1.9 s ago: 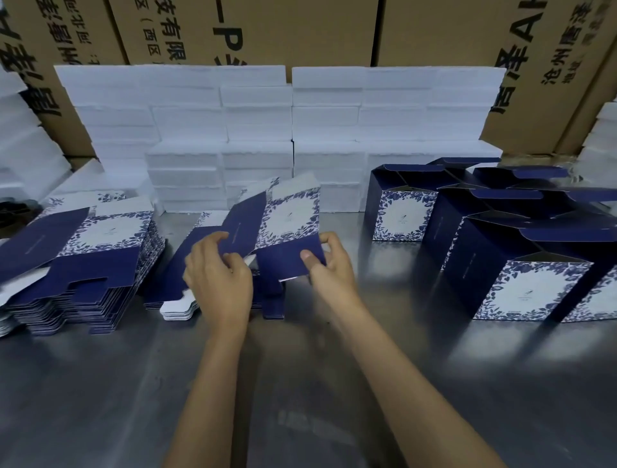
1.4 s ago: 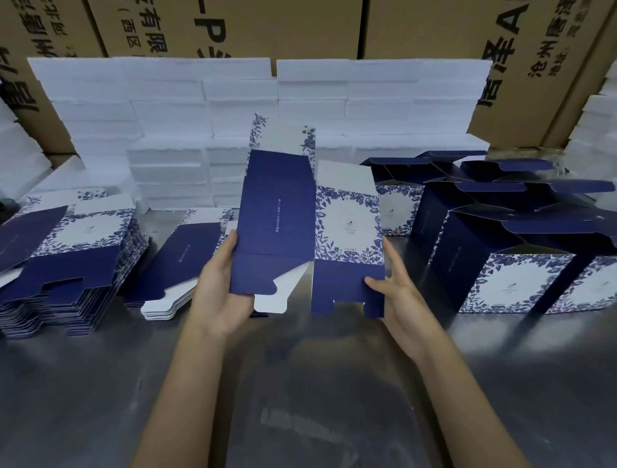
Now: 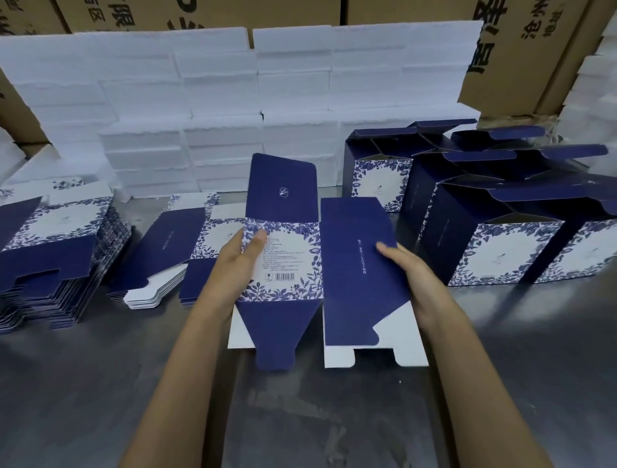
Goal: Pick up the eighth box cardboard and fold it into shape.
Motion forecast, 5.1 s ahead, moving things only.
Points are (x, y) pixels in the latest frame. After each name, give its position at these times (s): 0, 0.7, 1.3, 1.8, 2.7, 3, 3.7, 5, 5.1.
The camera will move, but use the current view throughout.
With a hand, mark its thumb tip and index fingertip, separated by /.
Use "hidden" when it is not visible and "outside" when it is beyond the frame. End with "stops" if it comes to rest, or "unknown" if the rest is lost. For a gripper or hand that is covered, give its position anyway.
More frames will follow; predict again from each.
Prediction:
navy floral cardboard box: (323, 265) (329, 235) (318, 229) (308, 229) (310, 232) (309, 230) (324, 233) stops
left hand: (265, 227)/(271, 227) (292, 251)/(269, 206) (303, 232)/(308, 217) (295, 243)/(294, 223) (296, 246)/(296, 224) (298, 247)/(298, 226) (316, 253)/(313, 224) (312, 240)/(313, 224) (311, 240)/(312, 225)
right hand: (372, 247)/(361, 239) (383, 237)/(366, 238) (332, 260)/(344, 220) (332, 261)/(341, 253) (347, 262)/(356, 270) (346, 253)/(354, 261) (343, 238)/(339, 226) (337, 239)/(333, 226) (339, 240)/(334, 229)

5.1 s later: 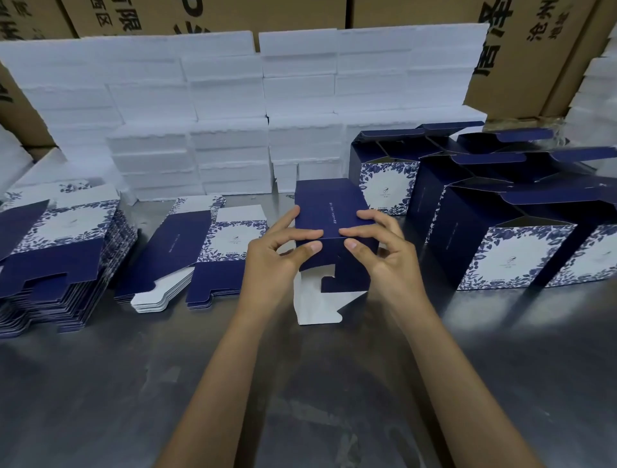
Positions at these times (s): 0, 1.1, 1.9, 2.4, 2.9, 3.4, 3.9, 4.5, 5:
navy floral cardboard box: (331, 239) (307, 231) (305, 232) (311, 234) (316, 234) (327, 231) (322, 231) (325, 231) (328, 231)
left hand: (319, 244)/(320, 229) (309, 276)/(314, 288) (303, 238)/(304, 220) (311, 237)/(313, 224) (298, 235)/(305, 225) (334, 291)/(319, 252) (324, 267)/(313, 243) (314, 268)/(301, 213) (317, 267)/(304, 214)
right hand: (348, 243)/(343, 232) (323, 242)/(321, 216) (320, 246)/(317, 228) (327, 243)/(324, 229) (333, 240)/(332, 225) (366, 254)/(364, 207) (341, 274)/(345, 232) (338, 247)/(345, 235) (341, 245)/(348, 238)

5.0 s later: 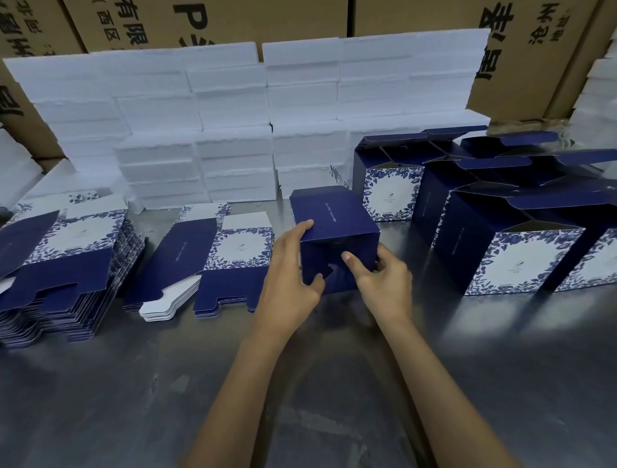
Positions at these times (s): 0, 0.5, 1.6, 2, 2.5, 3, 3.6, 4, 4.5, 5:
navy floral cardboard box: (334, 237) (332, 239) (345, 264) (346, 265) (348, 266) (348, 270) (360, 284) (365, 295) (371, 305) (367, 309)
left hand: (323, 273)/(310, 221) (286, 236)/(286, 224) (312, 239)/(295, 265) (309, 231)/(299, 251) (310, 211)/(297, 234) (322, 214)/(317, 212) (327, 230)/(325, 219) (327, 240)/(326, 228) (307, 247)/(325, 228) (325, 235)/(337, 229)
right hand: (347, 251)/(354, 245) (371, 226)/(359, 235) (357, 245)/(369, 220) (363, 249)/(370, 222) (368, 254)/(372, 225) (399, 228)/(372, 230) (395, 251)/(426, 271) (397, 244)/(425, 266) (411, 240)/(396, 226) (389, 235)/(374, 230)

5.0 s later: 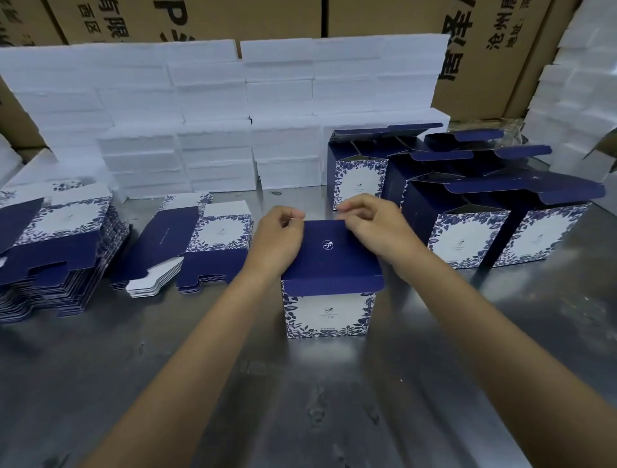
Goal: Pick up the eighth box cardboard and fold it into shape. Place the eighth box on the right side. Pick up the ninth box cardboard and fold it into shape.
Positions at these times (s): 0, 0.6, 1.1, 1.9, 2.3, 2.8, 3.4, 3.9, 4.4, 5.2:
navy floral cardboard box: (330, 280) (331, 280) (333, 280) (328, 281) (328, 280) (337, 278) (369, 214) (373, 200) stops
left hand: (293, 216)/(304, 212) (310, 213)/(317, 222) (297, 211)/(300, 217) (325, 280)/(322, 266) (322, 278)/(321, 262) (315, 270)/(320, 249) (352, 240)/(342, 222) (342, 225)/(341, 224) (332, 252)/(339, 233) (187, 257)/(189, 245)
right hand: (348, 216)/(336, 213) (344, 217)/(343, 227) (344, 211)/(345, 221) (334, 284)/(331, 265) (340, 277)/(333, 260) (358, 265)/(348, 249) (362, 257)/(381, 211) (351, 255)/(362, 230) (348, 255)/(360, 235) (227, 260)/(248, 259)

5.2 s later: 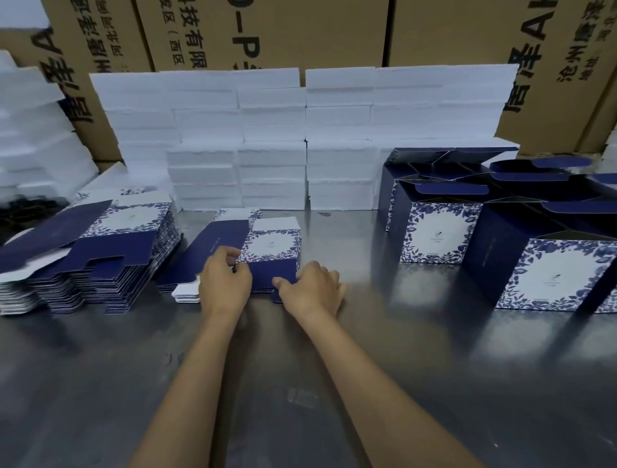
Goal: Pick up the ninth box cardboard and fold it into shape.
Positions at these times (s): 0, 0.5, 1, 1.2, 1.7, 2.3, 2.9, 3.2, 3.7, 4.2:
navy floral cardboard box: (239, 255) (288, 242) (315, 237) (318, 231) (321, 231) (306, 242) (333, 246) (331, 252) (341, 256) (337, 274)
left hand: (237, 265)/(239, 253) (231, 245)/(206, 236) (263, 252)/(256, 226) (266, 257)/(255, 227) (248, 227)/(272, 223) (244, 213)/(269, 216) (319, 241)/(285, 217) (318, 258)/(251, 214) (293, 236)/(290, 230) (263, 226)/(276, 232)
right hand: (276, 272)/(297, 275) (348, 253)/(359, 251) (372, 276)/(380, 241) (373, 273)/(381, 241) (383, 281)/(388, 247) (370, 282)/(357, 268) (390, 260)/(380, 276) (386, 255)/(375, 249) (395, 257)/(387, 236) (394, 250)/(383, 244)

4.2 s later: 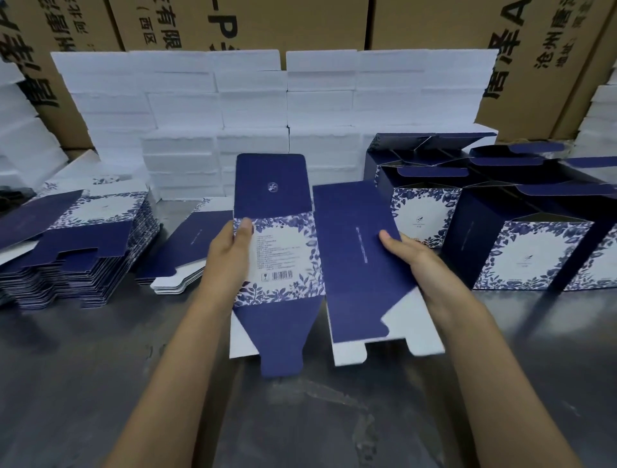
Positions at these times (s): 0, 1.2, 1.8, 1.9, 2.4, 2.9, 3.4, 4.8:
navy floral cardboard box: (320, 261) (335, 243) (323, 243) (324, 243) (326, 243) (336, 243) (336, 244) (331, 241)
left hand: (244, 214)/(258, 220) (330, 244)/(317, 214) (308, 247)/(304, 216) (307, 249)/(306, 215) (312, 248)/(306, 215) (336, 267)/(320, 212) (329, 240)/(331, 230) (335, 295)/(337, 315)
right hand: (376, 235)/(365, 230) (340, 257)/(357, 238) (345, 276)/(371, 290) (349, 268)/(377, 282) (361, 245)/(373, 255) (348, 246)/(350, 221) (335, 242)/(340, 230) (346, 239)/(345, 218)

